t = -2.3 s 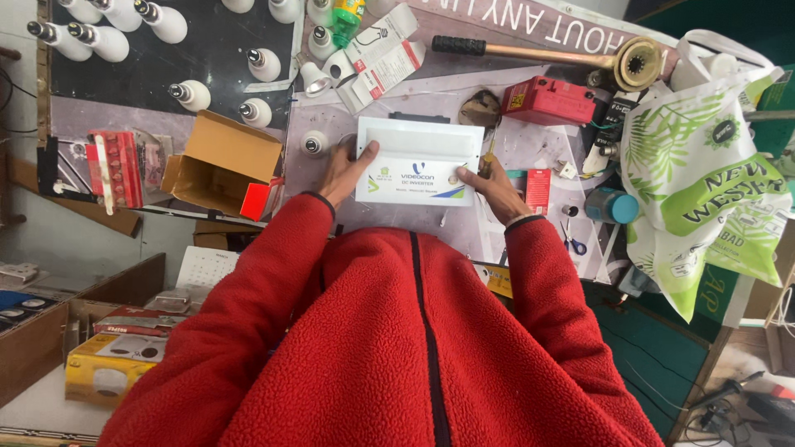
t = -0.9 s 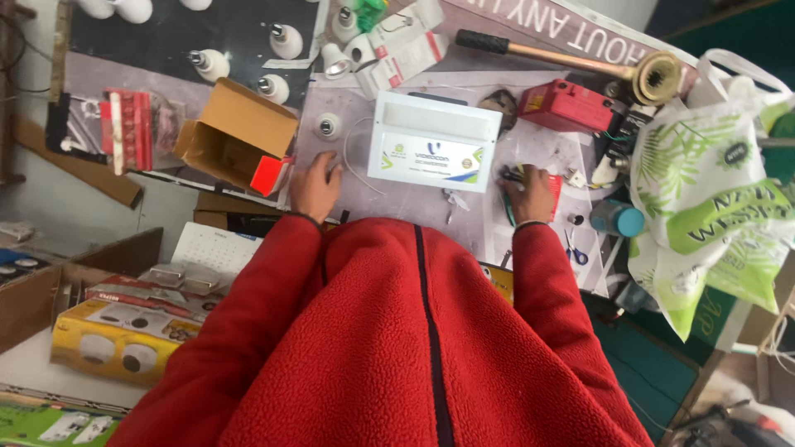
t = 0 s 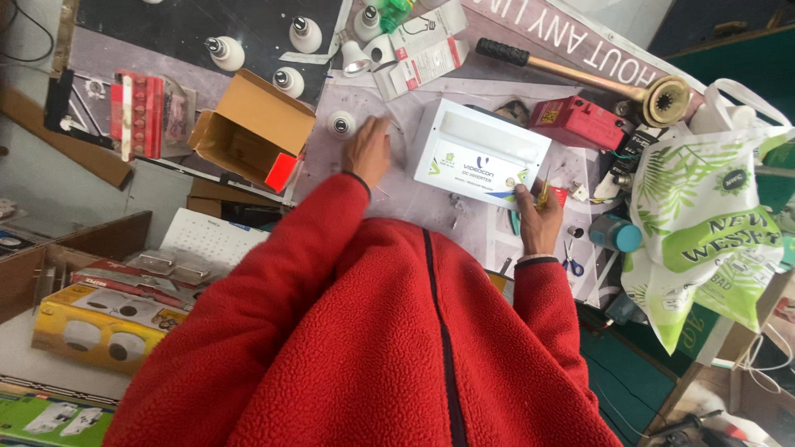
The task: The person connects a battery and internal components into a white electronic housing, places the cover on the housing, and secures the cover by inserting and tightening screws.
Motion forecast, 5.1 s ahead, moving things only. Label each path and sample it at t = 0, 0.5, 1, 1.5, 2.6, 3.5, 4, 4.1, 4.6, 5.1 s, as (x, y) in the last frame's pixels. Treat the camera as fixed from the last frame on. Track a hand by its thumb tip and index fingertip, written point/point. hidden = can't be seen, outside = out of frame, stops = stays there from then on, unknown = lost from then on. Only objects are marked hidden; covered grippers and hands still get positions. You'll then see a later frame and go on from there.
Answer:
white Videocon inverter housing: (482, 154) (482, 154) (482, 154) (482, 154) (467, 178) (421, 182) (450, 145) (447, 145) (439, 141) (440, 139)
small yellow screwdriver: (543, 195) (560, 217) (591, 197) (567, 191) (529, 207) (479, 200) (522, 187) (526, 200) (588, 185) (578, 165)
teal-handled cutters: (513, 217) (513, 217) (513, 217) (513, 217) (513, 217) (513, 217) (513, 217) (513, 217) (544, 200) (567, 188)
thin white wire: (395, 128) (397, 134) hidden hidden (580, 168) (580, 168) (580, 168) (580, 168) (580, 168) (565, 174)
left hand: (393, 144)/(398, 121) (388, 152)/(383, 145) (436, 151)/(439, 140) (321, 202)/(320, 192) (444, 146)/(413, 118) (409, 150)/(375, 126) (434, 108)/(404, 90) (424, 106)/(396, 89) (411, 110)/(390, 90) (410, 110)/(394, 92)
right hand: (512, 187)/(527, 176) (524, 198)/(542, 184) (561, 179)/(561, 182) (550, 179)/(551, 176) (502, 194)/(516, 187) (463, 190)/(473, 179) (503, 176)/(514, 168) (505, 193)/(527, 179) (560, 192)/(579, 179) (554, 172)/(570, 165)

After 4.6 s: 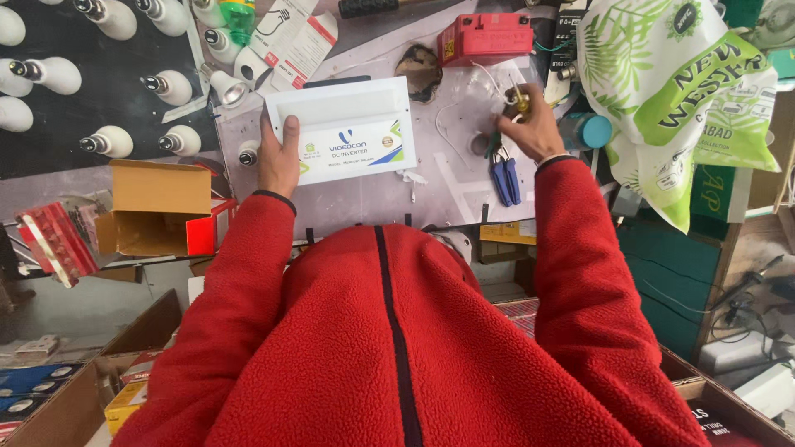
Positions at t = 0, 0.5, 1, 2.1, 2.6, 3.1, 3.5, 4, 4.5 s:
white Videocon inverter housing: (340, 129) (340, 127) (338, 127) (341, 130) (341, 129) (367, 139) (407, 143) (405, 141) (398, 139)
small yellow screwdriver: (519, 99) (499, 83) (477, 139) (529, 167) (479, 149) (483, 142) (491, 127) (481, 136) (465, 140)
teal-handled cutters: (472, 132) (480, 119) (458, 90) stops
small flat red box: (500, 136) (500, 136) (500, 136) (548, 120) stops
blue-handled wire stripper: (504, 174) (504, 174) (504, 174) (516, 156) stops
thin white wire: (440, 120) (448, 121) (448, 145) stops
left hand: (290, 115)/(270, 102) (289, 116)/(275, 102) (294, 115)/(273, 103) (298, 117)/(274, 106) (295, 115)/(269, 102) (324, 125)/(296, 110) (354, 121)/(330, 103) (312, 192)/(315, 172) (356, 197)/(343, 178)
right hand: (493, 119)/(509, 96) (477, 102)/(492, 86) (458, 143)/(474, 126) (493, 176)/(524, 164) (463, 158)/(479, 143) (474, 148)/(484, 137) (465, 130)/(479, 124) (431, 148)/(470, 129) (430, 139)/(453, 149)

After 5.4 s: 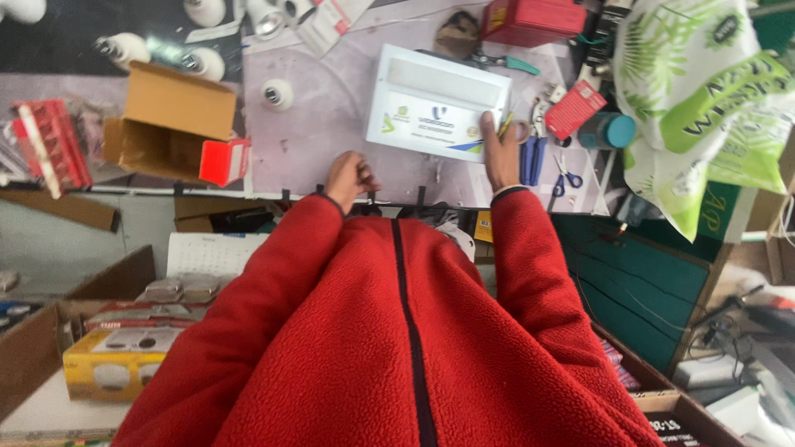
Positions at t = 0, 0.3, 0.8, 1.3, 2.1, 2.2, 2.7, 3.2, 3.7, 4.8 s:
white Videocon inverter housing: (439, 104) (434, 106) (434, 106) (434, 106) (444, 109) (442, 109) (429, 84) (430, 83) (427, 83) (435, 83)
small yellow screwdriver: (504, 127) (506, 145) (512, 150) (554, 159) (530, 120) (532, 121) (538, 124) (522, 164) (560, 160) (527, 152)
small white plastic scrap: (438, 153) (438, 153) (438, 153) (438, 153) (438, 153) (438, 153) (438, 153) (498, 160) (537, 149) (563, 147)
left hand: (369, 159)/(368, 161) (402, 160)/(399, 154) (412, 156)/(409, 158) (351, 158)/(348, 166) (394, 86)/(379, 78) (402, 92)/(376, 75) (389, 82)/(365, 64) (393, 77)/(367, 60) (383, 83)/(364, 65) (393, 81)/(371, 65)
right hand: (481, 116)/(491, 119) (491, 136)/(485, 148) (500, 143)/(489, 154) (515, 167)/(545, 168) (501, 117)/(499, 128) (506, 114)/(498, 127) (510, 111)/(516, 107) (486, 152)/(504, 157) (534, 152)/(549, 161) (506, 161)/(529, 144)

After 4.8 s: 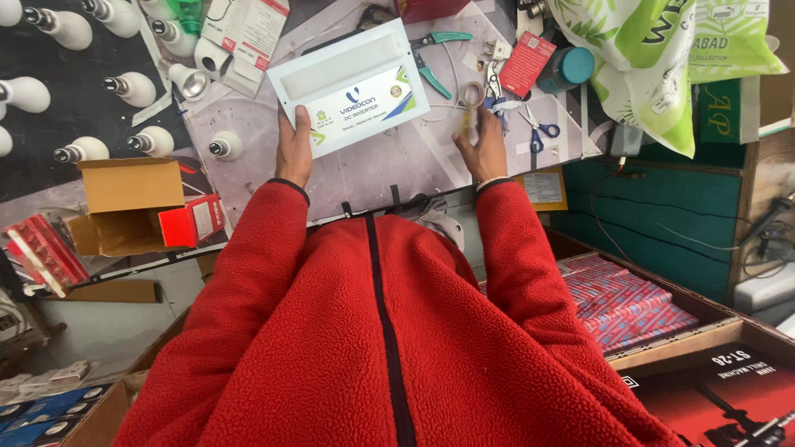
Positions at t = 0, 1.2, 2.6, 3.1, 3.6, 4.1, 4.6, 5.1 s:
white Videocon inverter housing: (349, 87) (336, 111) (344, 131) stops
small yellow screwdriver: (468, 122) (426, 81) stops
left hand: (302, 101)/(283, 91) (272, 124)/(252, 96) (282, 133)/(274, 113) (280, 130)/(270, 105) stops
right hand: (456, 136)/(475, 112) (423, 76)/(392, 67) (403, 117)/(409, 93) (402, 118)/(403, 98) stops

